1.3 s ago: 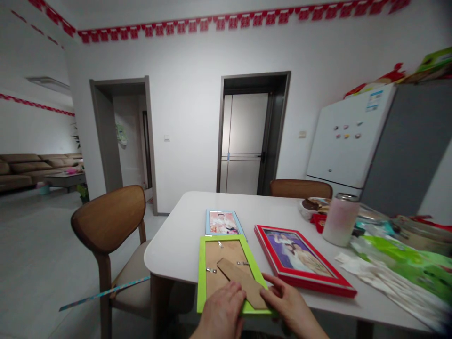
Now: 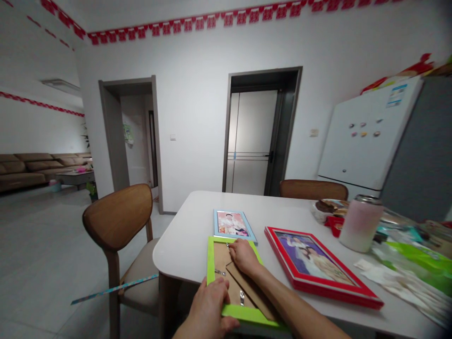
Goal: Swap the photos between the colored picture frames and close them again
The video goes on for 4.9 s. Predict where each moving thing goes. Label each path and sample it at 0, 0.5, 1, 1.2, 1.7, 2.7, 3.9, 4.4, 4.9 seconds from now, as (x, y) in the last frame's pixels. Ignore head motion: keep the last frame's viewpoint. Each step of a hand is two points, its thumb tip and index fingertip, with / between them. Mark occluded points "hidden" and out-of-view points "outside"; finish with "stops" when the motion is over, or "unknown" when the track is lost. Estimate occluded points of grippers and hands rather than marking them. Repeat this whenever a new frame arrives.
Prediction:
lime green picture frame: (239, 277) (237, 277) (237, 278) (238, 276) (240, 276) (242, 277) (250, 276) stops
larger brown backing board with stand: (237, 277) (236, 277) (237, 276) (237, 274) (239, 273) (189, 263) (183, 263) stops
blue photo of woman in pale gown: hidden hidden hidden hidden hidden (241, 275) (210, 266) (211, 269) (206, 261)
left hand: (236, 324)/(233, 290) (236, 325)/(231, 291) (236, 325)/(233, 290) (236, 323)/(232, 287) (237, 325)/(235, 291) (174, 262)/(176, 252) (187, 275)/(188, 259) (192, 284)/(192, 266) (207, 289)/(215, 265)
right hand: (231, 246)/(230, 252) (227, 251)/(223, 248) (225, 269)/(221, 267) (249, 299)/(239, 296) (245, 289)/(238, 270) (269, 281)/(264, 261) (277, 276)/(270, 271) (270, 280)/(266, 271) (224, 259)/(227, 238)

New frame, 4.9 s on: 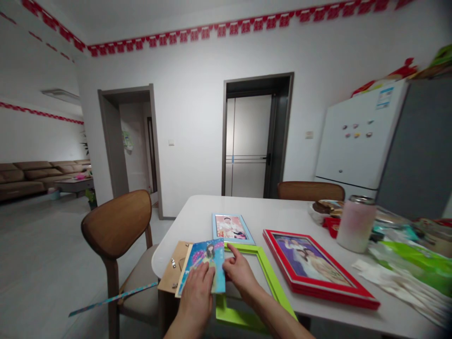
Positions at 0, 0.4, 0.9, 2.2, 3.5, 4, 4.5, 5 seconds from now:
larger brown backing board with stand: (179, 268) (179, 268) (179, 268) (187, 269) (246, 279) (246, 280) (242, 276) (241, 276)
blue photo of woman in pale gown: (204, 266) (214, 251) (258, 280) (244, 276) hidden hidden hidden hidden
left hand: (205, 295)/(214, 270) (204, 252)/(207, 247) (231, 300)/(228, 276) (176, 306)/(183, 269) (250, 325)/(245, 296) (249, 328)/(242, 294) (244, 323)/(238, 293) (242, 328)/(236, 292)
right hand: (222, 263)/(225, 243) (229, 255)/(223, 253) (269, 269)/(258, 261) (229, 270)/(226, 261) (265, 289)/(256, 279) (267, 273)/(263, 279) (253, 303)/(245, 308) (241, 283)/(230, 281)

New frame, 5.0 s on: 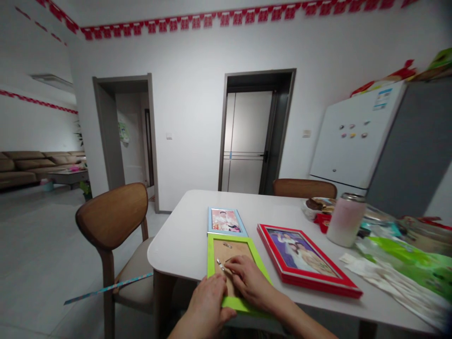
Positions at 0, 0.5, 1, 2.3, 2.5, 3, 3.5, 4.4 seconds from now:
lime green picture frame: (237, 270) (237, 271) (235, 276) (234, 271) (229, 266) (257, 267) (311, 238) (303, 249)
larger brown backing board with stand: (236, 266) (235, 267) (234, 276) (234, 271) (229, 265) (254, 265) hidden hidden
blue photo of woman in pale gown: hidden hidden hidden hidden hidden hidden (311, 236) (302, 247)
left hand: (234, 316)/(229, 283) (235, 316)/(231, 291) (235, 327)/(227, 284) (233, 318)/(241, 302) (227, 311)/(233, 292) (261, 320)/(257, 307) (313, 254)/(287, 225) (225, 254)/(220, 239)
right hand: (234, 274)/(224, 272) (226, 273)/(217, 279) (226, 244)/(228, 247) (259, 278)/(253, 278) (258, 271)/(252, 269) (252, 294)/(235, 297) (328, 247)/(327, 240) (237, 240)/(232, 228)

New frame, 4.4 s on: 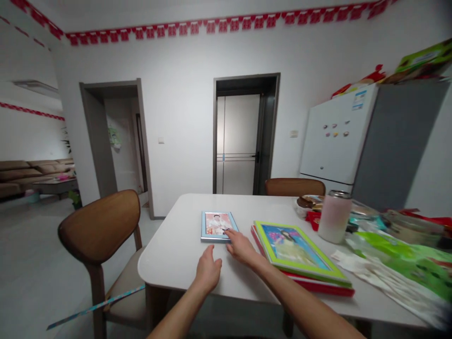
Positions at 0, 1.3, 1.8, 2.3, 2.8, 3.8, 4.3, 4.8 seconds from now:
light blue picture frame: (219, 226) (217, 264) (220, 273) (219, 273) (221, 275) (220, 276) (221, 275) (223, 294)
smaller brown backing board with stand: hidden (216, 266) (215, 274) (215, 275) (217, 277) (210, 275) (214, 275) (205, 257)
left hand: (219, 261)/(214, 246) (202, 291)/(189, 269) (208, 313)/(209, 287) (213, 314)/(214, 291) (214, 315)/(215, 291) (214, 318)/(214, 292) (215, 317)/(215, 290) (195, 267)/(193, 251)
right hand: (231, 245)/(226, 233) (227, 300)/(222, 274) (230, 295)/(220, 290) (227, 278)/(221, 274) (240, 263)/(235, 265) (217, 247)/(216, 248) (223, 272)/(223, 261) (217, 259)/(214, 252)

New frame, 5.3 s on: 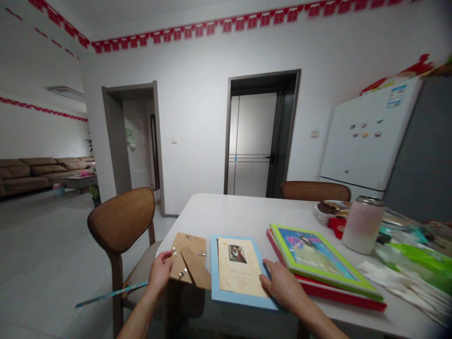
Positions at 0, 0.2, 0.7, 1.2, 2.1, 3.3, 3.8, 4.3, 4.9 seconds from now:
smaller brown backing board with stand: (188, 259) (188, 261) (181, 263) (181, 263) (181, 263) (181, 263) (181, 263) (185, 263) (229, 270)
pink portrait photo with cream printed back: (239, 267) (240, 268) (239, 256) (205, 261) (209, 263) (247, 270) (243, 271) (241, 269) (248, 253)
left hand: (174, 259)/(175, 254) (172, 261)/(173, 253) (259, 290)/(246, 257) (189, 271)/(187, 260) (206, 287)/(214, 269) (233, 293)/(232, 274) (228, 310)/(230, 281) (177, 288)/(185, 265) (239, 281)/(247, 265)
right hand: (264, 273)/(263, 260) (267, 273)/(264, 257) (264, 257)/(265, 238) (269, 274)/(266, 258) (255, 276)/(249, 259) unknown

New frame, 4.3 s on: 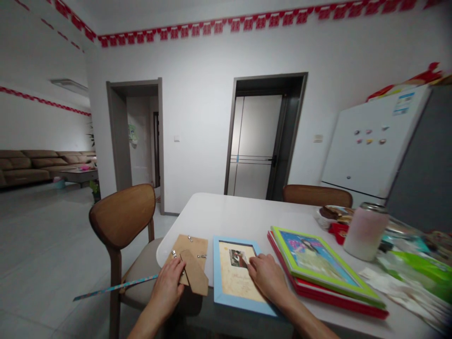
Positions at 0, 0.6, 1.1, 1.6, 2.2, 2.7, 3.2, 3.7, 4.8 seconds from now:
light blue picture frame: (242, 272) (242, 272) (243, 271) (241, 273) (242, 277) (240, 278) (242, 278) (241, 277) (268, 247)
smaller brown backing board with stand: (189, 261) (239, 270) (255, 273) (248, 272) (246, 275) (237, 275) (240, 275) (246, 274) (318, 242)
pink portrait photo with cream printed back: (242, 270) (251, 254) hidden hidden hidden hidden hidden hidden (274, 243)
left hand: (177, 286)/(185, 263) (241, 282)/(249, 266) (247, 300)/(247, 284) (241, 314)/(237, 290) (242, 320)/(238, 290) (244, 326)/(238, 293) (242, 328)/(238, 303) (238, 319)/(237, 296) (273, 272)/(263, 259)
right hand: (249, 265)/(251, 268) (251, 271)/(244, 255) (265, 294)/(254, 279) (258, 265)/(253, 267) (243, 257)/(239, 258) (233, 247)/(232, 250) (226, 265)/(223, 269) (235, 279)/(226, 282) (272, 267)/(257, 258)

